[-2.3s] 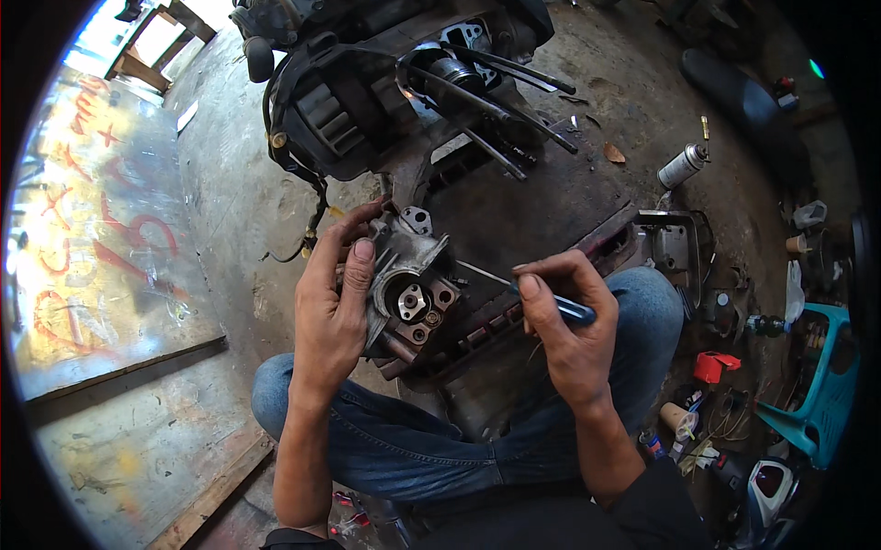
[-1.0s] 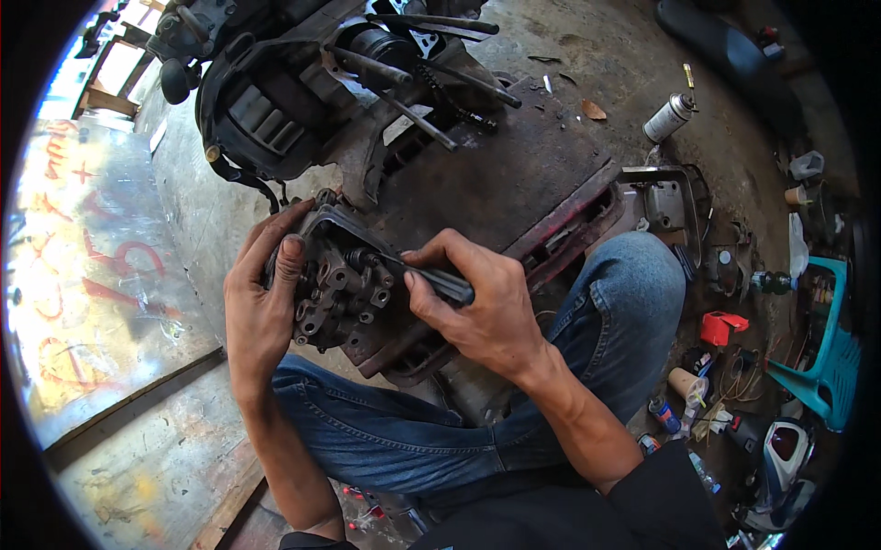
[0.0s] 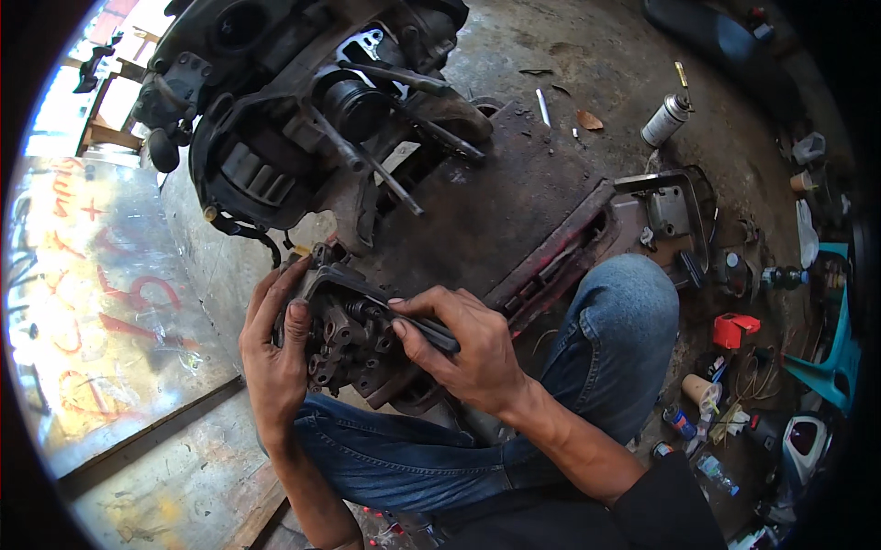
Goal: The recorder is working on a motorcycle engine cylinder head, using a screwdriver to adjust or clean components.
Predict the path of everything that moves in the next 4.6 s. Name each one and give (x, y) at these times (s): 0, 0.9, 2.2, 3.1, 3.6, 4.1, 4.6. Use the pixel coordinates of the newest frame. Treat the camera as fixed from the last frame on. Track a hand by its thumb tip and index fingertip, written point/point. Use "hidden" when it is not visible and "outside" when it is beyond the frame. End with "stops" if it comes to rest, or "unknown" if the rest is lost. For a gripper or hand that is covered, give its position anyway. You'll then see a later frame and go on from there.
blue-handled screwdriver: (413, 323) (408, 322) (424, 321) (438, 332) stops
left hand: (307, 297)/(303, 265) (313, 309)/(305, 267) (341, 300)/(330, 259) (348, 305)/(337, 258) (340, 290)/(334, 247) (350, 288)/(342, 244) (349, 296)/(344, 251)
right hand: (406, 329)/(411, 309) (396, 336)/(402, 313) (422, 332)/(424, 321) (428, 338)/(435, 326) (425, 335)/(429, 320) (432, 334)/(439, 320) (432, 337)/(437, 323)

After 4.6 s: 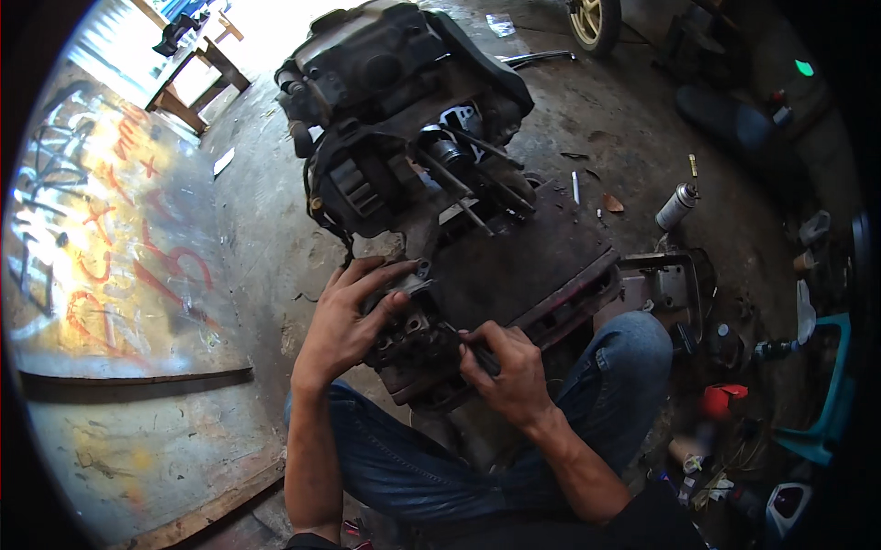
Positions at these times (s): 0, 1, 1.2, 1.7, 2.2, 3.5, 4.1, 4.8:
metal engine cylinder head: (410, 322) (397, 323) (399, 321) (405, 320) (400, 318) (403, 313) (412, 307) (424, 304)
blue-handled screwdriver: (471, 345) (448, 332) (450, 325) (450, 319) (447, 317) (447, 305) (447, 296) (465, 288)
left hand: (411, 297)/(410, 266) (389, 284)/(388, 264) (386, 279)/(386, 263) (398, 287)/(394, 263) (385, 278)/(397, 263) (397, 268)/(406, 259) (413, 263)/(415, 255) (428, 260)/(423, 254)
right hand: (463, 349)/(470, 338) (450, 350)/(453, 337) (447, 340)/(449, 323) (447, 331)/(444, 312) (437, 326)/(441, 306) (433, 307)/(442, 299) (432, 294)/(447, 284) (448, 287)/(465, 279)

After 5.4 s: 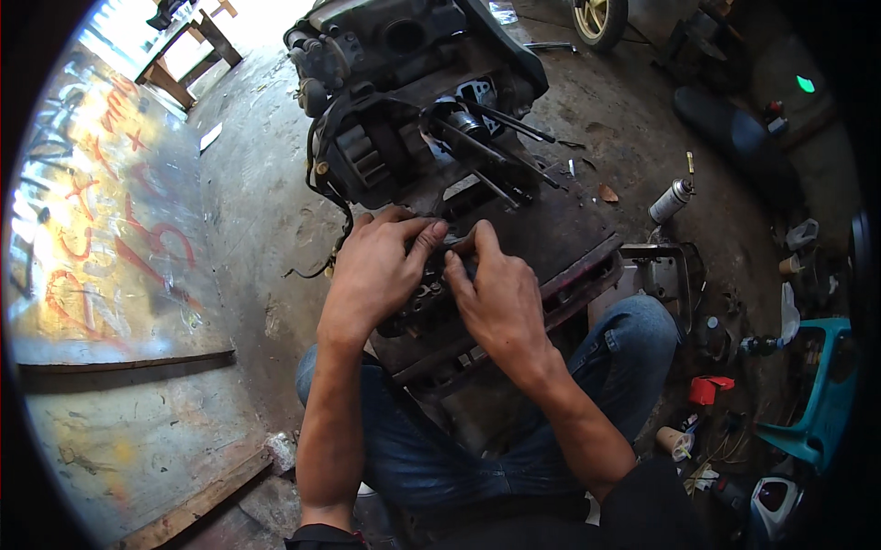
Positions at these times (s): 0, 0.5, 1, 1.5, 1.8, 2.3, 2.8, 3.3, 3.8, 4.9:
metal engine cylinder head: (429, 278) (426, 278) (420, 278) (403, 286) (407, 287) (408, 289) (411, 289) (406, 286) stops
blue-handled screwdriver: (463, 257) (460, 256) (460, 252) (453, 265) (442, 259) (438, 262) (443, 267) (444, 268) (444, 265) (462, 266)
left hand: (438, 230)/(429, 228) (434, 229)/(426, 228) (424, 229)/(417, 228) (398, 230)/(401, 230) (400, 229)/(404, 228) (408, 232)/(410, 229) (412, 231)/(414, 226) (411, 230)/(411, 230) (414, 231)/(412, 230) (392, 230)/(401, 231)
right hand: (451, 256)/(472, 250) (452, 254)/(472, 252) (445, 250)/(464, 253) (446, 279)/(449, 251) (434, 273)/(443, 253) (436, 274)/(445, 259) (446, 286)/(450, 269) (449, 284)/(452, 270) (449, 284)/(449, 266) (469, 271)/(472, 263)

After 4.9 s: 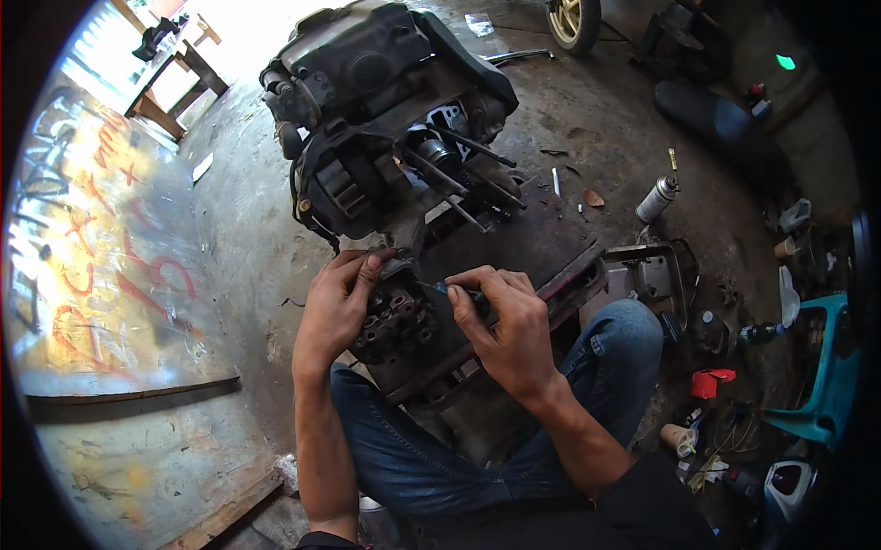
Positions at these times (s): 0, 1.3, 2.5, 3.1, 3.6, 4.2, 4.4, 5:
metal engine cylinder head: (394, 308) (391, 308) (392, 310) (392, 309) (399, 349) (395, 370) (397, 360) (385, 350)
blue-handled screwdriver: (443, 289) (437, 304) (432, 299) (429, 288) (446, 363) (435, 379) (449, 371) (433, 349)
left hand: (377, 257)/(387, 256) (378, 261)/(387, 256) (381, 264)/(390, 256) (382, 259)/(390, 252) (395, 324)/(398, 299) (391, 352)/(385, 322) (380, 329)/(372, 299) (332, 303)/(353, 289)
right hand: (450, 293)/(453, 285) (422, 301)/(424, 292) (411, 301)/(421, 291) (414, 296)/(424, 285) (430, 365)/(436, 350) (428, 386)/(425, 365) (428, 372)/(431, 356) (407, 348)/(417, 337)

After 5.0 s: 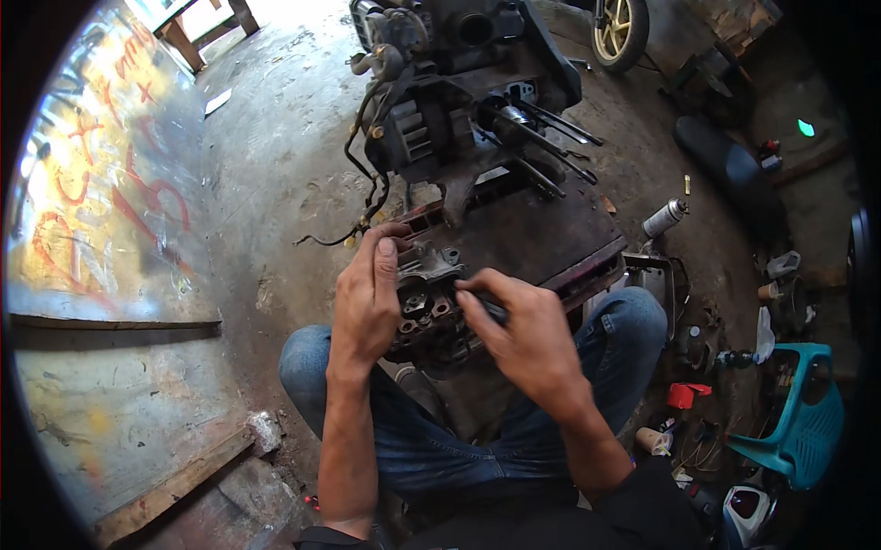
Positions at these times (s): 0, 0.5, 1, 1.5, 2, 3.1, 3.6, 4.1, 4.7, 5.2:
metal engine cylinder head: (427, 297) (426, 297) (428, 298) (418, 301) (426, 296) (432, 291) (426, 303) (444, 333) (433, 284) (452, 290)
blue-handled screwdriver: (480, 301) (482, 313) (484, 312) (480, 311) (487, 318) (487, 302) (551, 267) (559, 270) (558, 268) (549, 263)
left hand: (385, 238)/(400, 231) (389, 240)/(400, 232) (393, 242)/(402, 233) (388, 234)/(395, 225) (383, 232)/(399, 225) (390, 222)/(406, 222) (389, 231)/(385, 249) (366, 264)/(391, 271) (375, 231)/(376, 236) (444, 279)/(424, 232)
right hand: (456, 296)/(464, 288) (466, 308)/(476, 301) (474, 314)/(478, 303) (466, 309)/(473, 300) (473, 316)/(476, 301) (477, 306)/(480, 294) (563, 267)/(551, 259) (566, 269)/(556, 260) (545, 267)/(543, 254) (557, 266)/(550, 249)

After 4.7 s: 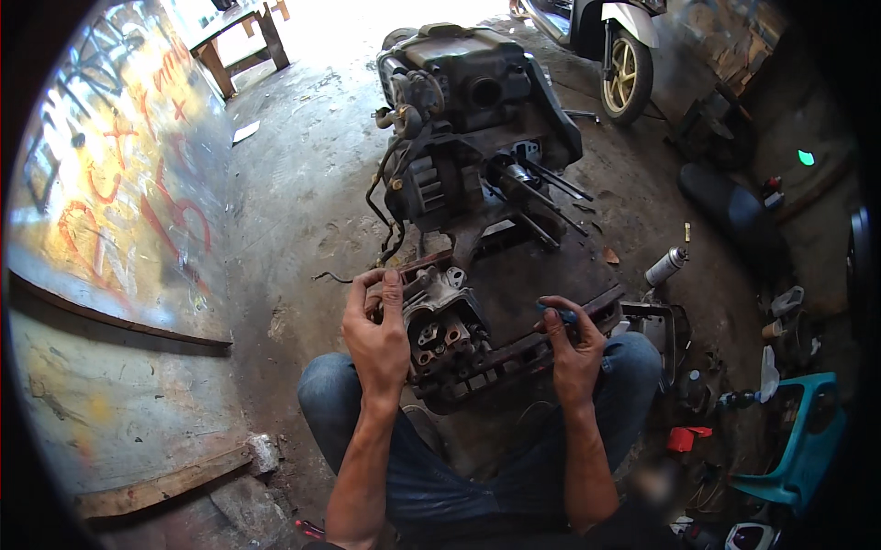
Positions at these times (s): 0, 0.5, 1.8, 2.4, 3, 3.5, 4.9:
metal engine cylinder head: (440, 324) (457, 330) (421, 319) (433, 297) stops
blue-handled screwdriver: (556, 313) (547, 309) (500, 333) (489, 302) (475, 282) (478, 285) (482, 339)
left hand: (391, 272)/(392, 278) (450, 320)/(435, 276) (400, 258)/(420, 274) (401, 224)/(437, 249) (395, 225)/(432, 251) (395, 240)/(431, 258) (423, 240)/(445, 262)
right hand: (544, 313)/(543, 301) (555, 312)/(549, 296) (502, 338)/(497, 324) (479, 309)/(481, 291) (460, 285)/(463, 274) (458, 297)/(463, 287) (468, 320)/(473, 314)

